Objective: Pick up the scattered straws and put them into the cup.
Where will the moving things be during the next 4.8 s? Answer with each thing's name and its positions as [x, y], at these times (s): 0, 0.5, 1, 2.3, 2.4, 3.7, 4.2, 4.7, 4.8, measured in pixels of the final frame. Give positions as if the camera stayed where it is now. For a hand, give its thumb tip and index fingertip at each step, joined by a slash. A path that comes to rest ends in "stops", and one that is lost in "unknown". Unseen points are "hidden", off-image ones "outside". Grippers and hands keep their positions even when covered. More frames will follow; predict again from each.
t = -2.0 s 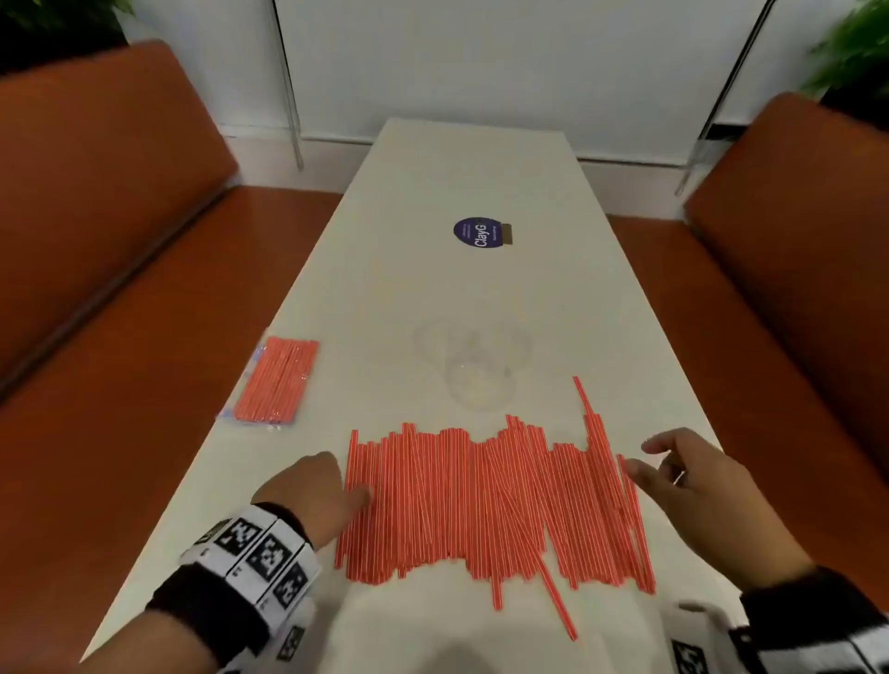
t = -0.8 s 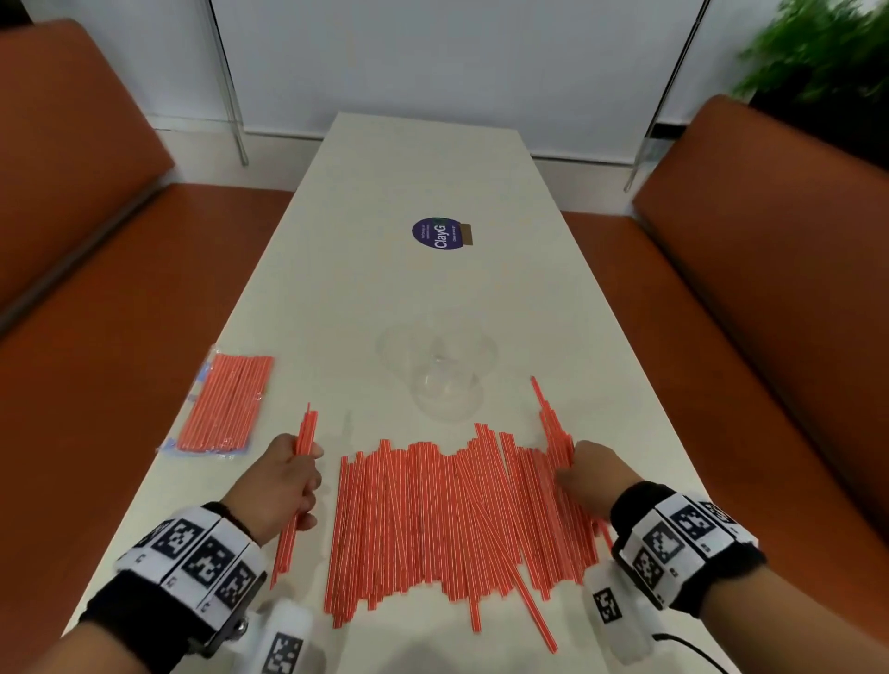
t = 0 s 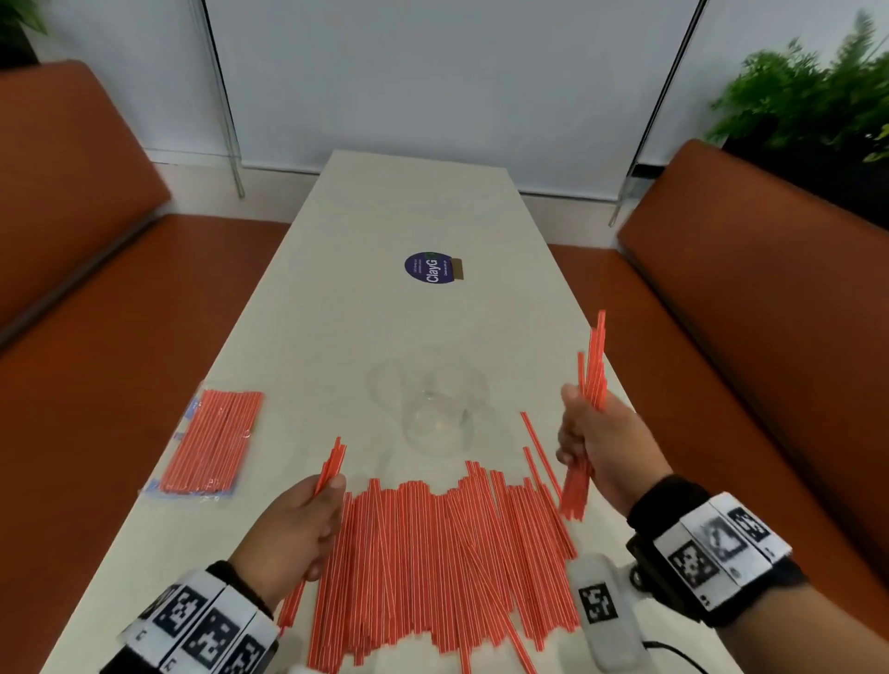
bunch of red straws: [313, 532] [309, 500] [382, 357] hidden hidden hidden hidden hidden hidden
bunch of red straws: [586, 414] [452, 305] [451, 368] hidden hidden hidden hidden hidden hidden
bunch of red straws: hidden hidden hidden hidden hidden [326, 504] [345, 478] [355, 430] [351, 424]
bunch of red straws: hidden hidden hidden hidden hidden [405, 489] [446, 428] [437, 333] [431, 340]
left hand: [343, 478]/[332, 515] [329, 449]/[325, 486] [384, 310]/[400, 331] [380, 420]/[370, 425] [363, 481]/[340, 500] [327, 521]/[339, 514] [379, 436]/[356, 481] [369, 389]/[373, 422] [364, 382]/[372, 410]
right hand: [564, 382]/[566, 403] [435, 295]/[431, 309] [488, 303]/[480, 301] [521, 395]/[518, 406] [498, 448]/[505, 456] [391, 500]/[395, 513] [417, 396]/[406, 420] [420, 307]/[436, 328] [408, 329]/[422, 342]

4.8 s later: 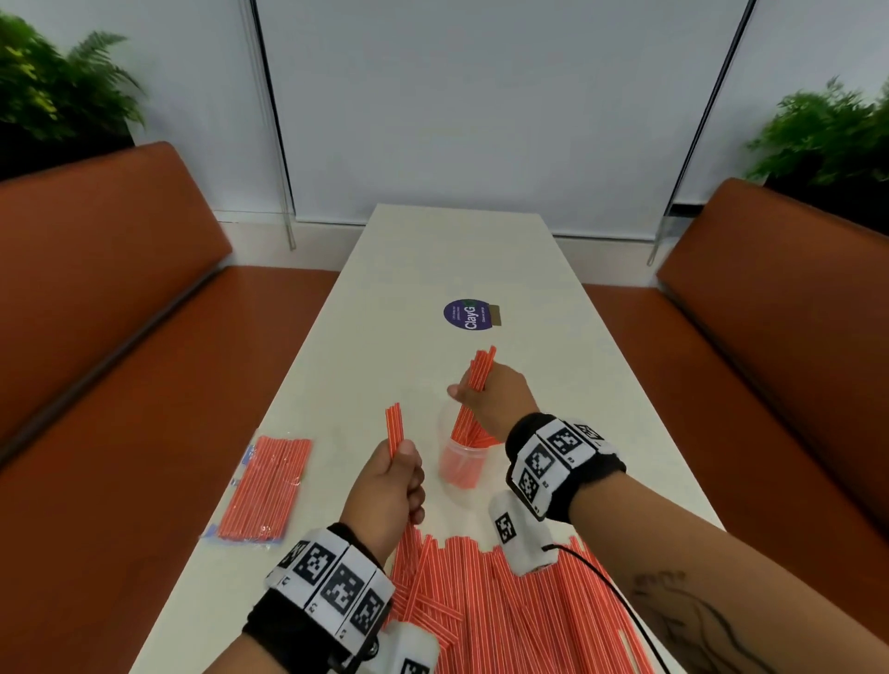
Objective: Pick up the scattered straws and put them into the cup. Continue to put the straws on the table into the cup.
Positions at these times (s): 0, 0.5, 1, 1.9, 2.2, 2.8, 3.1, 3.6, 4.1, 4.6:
bunch of red straws: [399, 479] [438, 365] [470, 402] hidden hidden hidden hidden hidden hidden hidden
left hand: [411, 437]/[419, 466] [437, 340]/[461, 361] [476, 382]/[475, 390] [466, 411]/[468, 374] [466, 411]/[466, 376] [466, 409]/[464, 373] [466, 398]/[455, 362] [386, 532]/[371, 531] [385, 589]/[384, 586] [413, 582]/[368, 608]
right hand: [451, 383]/[465, 395] [518, 348]/[523, 340] [529, 410]/[532, 403] [496, 398]/[510, 363] [500, 381]/[500, 383] [503, 399]/[495, 368] [495, 387]/[502, 349] [423, 543]/[465, 560] [417, 587]/[429, 610] [455, 527]/[450, 551]

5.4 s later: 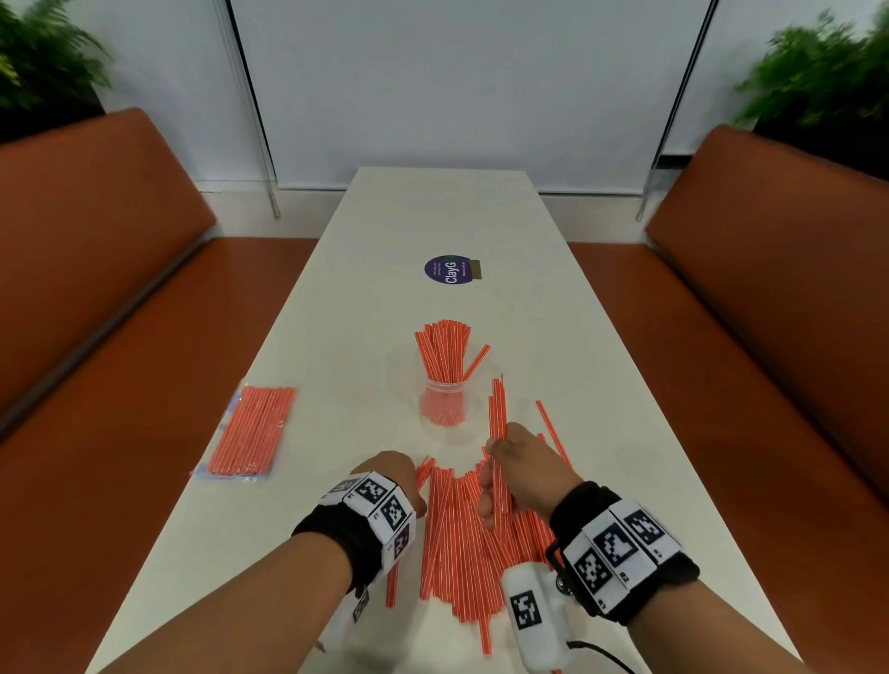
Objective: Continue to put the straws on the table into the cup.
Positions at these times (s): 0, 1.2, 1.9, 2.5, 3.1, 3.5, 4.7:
bunch of red straws: [499, 447] [468, 427] [450, 300] hidden hidden hidden hidden
bunch of red straws: [406, 521] [385, 443] [364, 463] [364, 395] [415, 381] [408, 400] [477, 306]
left hand: [412, 504]/[402, 498] [396, 384]/[396, 410] [358, 396]/[367, 437] [335, 349]/[357, 372] [413, 352]/[435, 378] [396, 327]/[400, 303] [415, 342]/[400, 314]
right hand: [486, 437]/[483, 449] [451, 424]/[464, 447] [433, 298]/[434, 312] [397, 456]/[405, 416] [405, 432]/[408, 422] [405, 443]/[433, 475] [451, 302]/[460, 329]

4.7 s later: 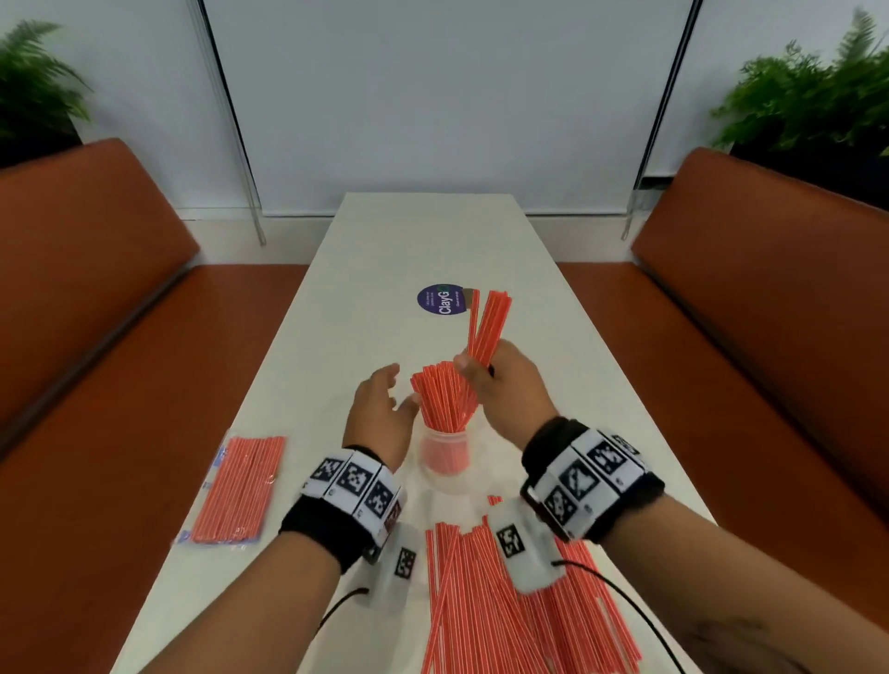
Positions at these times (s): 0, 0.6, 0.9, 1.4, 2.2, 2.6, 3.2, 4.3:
bunch of red straws: hidden hidden hidden hidden [448, 587] [436, 590] [517, 488] [450, 540]
single red straw: [560, 477] [560, 477] [560, 477] [560, 477] [560, 477] [560, 477] [560, 477] [534, 462]
left hand: [415, 390]/[397, 359] [422, 401]/[417, 385] [386, 393]/[395, 373] [412, 401]/[388, 387] [484, 568]/[445, 573] [475, 546]/[446, 555] [536, 461]/[546, 469] [442, 467]/[455, 484]
right hand: [453, 350]/[463, 379] [459, 385]/[471, 364] [526, 399]/[532, 384] [477, 399]/[472, 380] [555, 560]/[575, 572] [552, 545]/[565, 580] [511, 498]/[512, 487] [561, 487]/[558, 505]

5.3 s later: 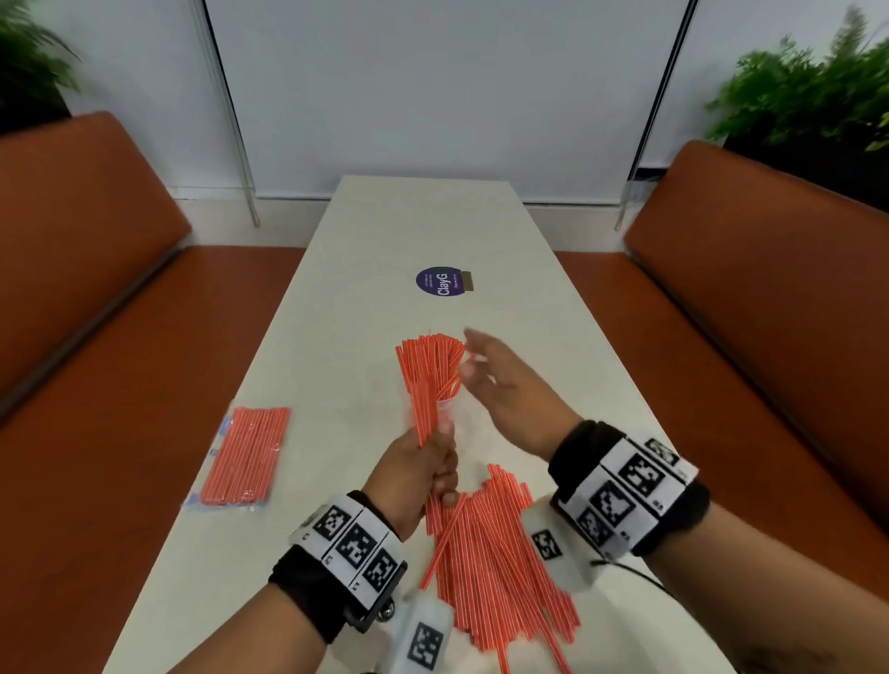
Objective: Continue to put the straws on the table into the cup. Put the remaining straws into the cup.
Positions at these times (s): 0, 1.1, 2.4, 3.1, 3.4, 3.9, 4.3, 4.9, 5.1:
bunch of red straws: [426, 447] [439, 382] hidden hidden hidden hidden hidden hidden hidden
bunch of red straws: hidden hidden hidden hidden hidden [443, 495] [427, 482] [432, 456] [426, 442]
bunch of red straws: hidden hidden hidden hidden [528, 517] [542, 512] [542, 485] [568, 453] [561, 409]
left hand: [450, 414]/[444, 446] [466, 362]/[459, 363] [422, 367]/[404, 323] [455, 470]/[432, 486] [471, 548]/[438, 546] [440, 512]/[433, 515] [429, 486]/[424, 482] [462, 433]/[442, 461] [449, 422]/[438, 455]
right hand: [456, 358]/[462, 323] [444, 414]/[412, 399] [449, 371]/[455, 333] [510, 501]/[551, 498] [511, 537]/[548, 529] [533, 500]/[544, 514] [537, 483]/[530, 490] [540, 398]/[558, 445] [547, 355]/[552, 407]

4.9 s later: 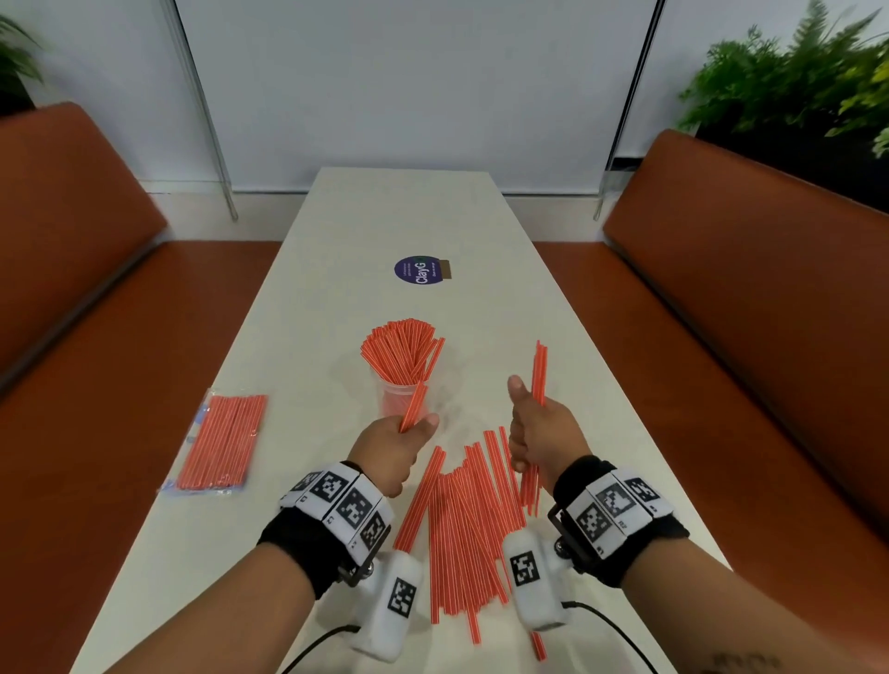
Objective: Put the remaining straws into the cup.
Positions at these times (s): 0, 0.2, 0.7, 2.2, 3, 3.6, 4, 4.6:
bunch of red straws: [404, 434] [398, 419] [347, 429] [425, 324] hidden hidden hidden hidden
bunch of red straws: [535, 425] [526, 383] [420, 303] hidden hidden hidden hidden hidden
left hand: [434, 411]/[414, 438] [420, 400]/[409, 432] [357, 384]/[359, 418] [451, 281]/[438, 287] [382, 363]/[374, 338] [377, 370]/[351, 335] [396, 353]/[381, 310] [396, 357]/[391, 329]
right hand: [508, 375]/[525, 418] [512, 332]/[517, 381] [393, 283]/[404, 317] [436, 345]/[423, 345] [427, 329]/[433, 297] [402, 291]/[395, 275] [410, 323]/[405, 301] [438, 333]/[450, 303]

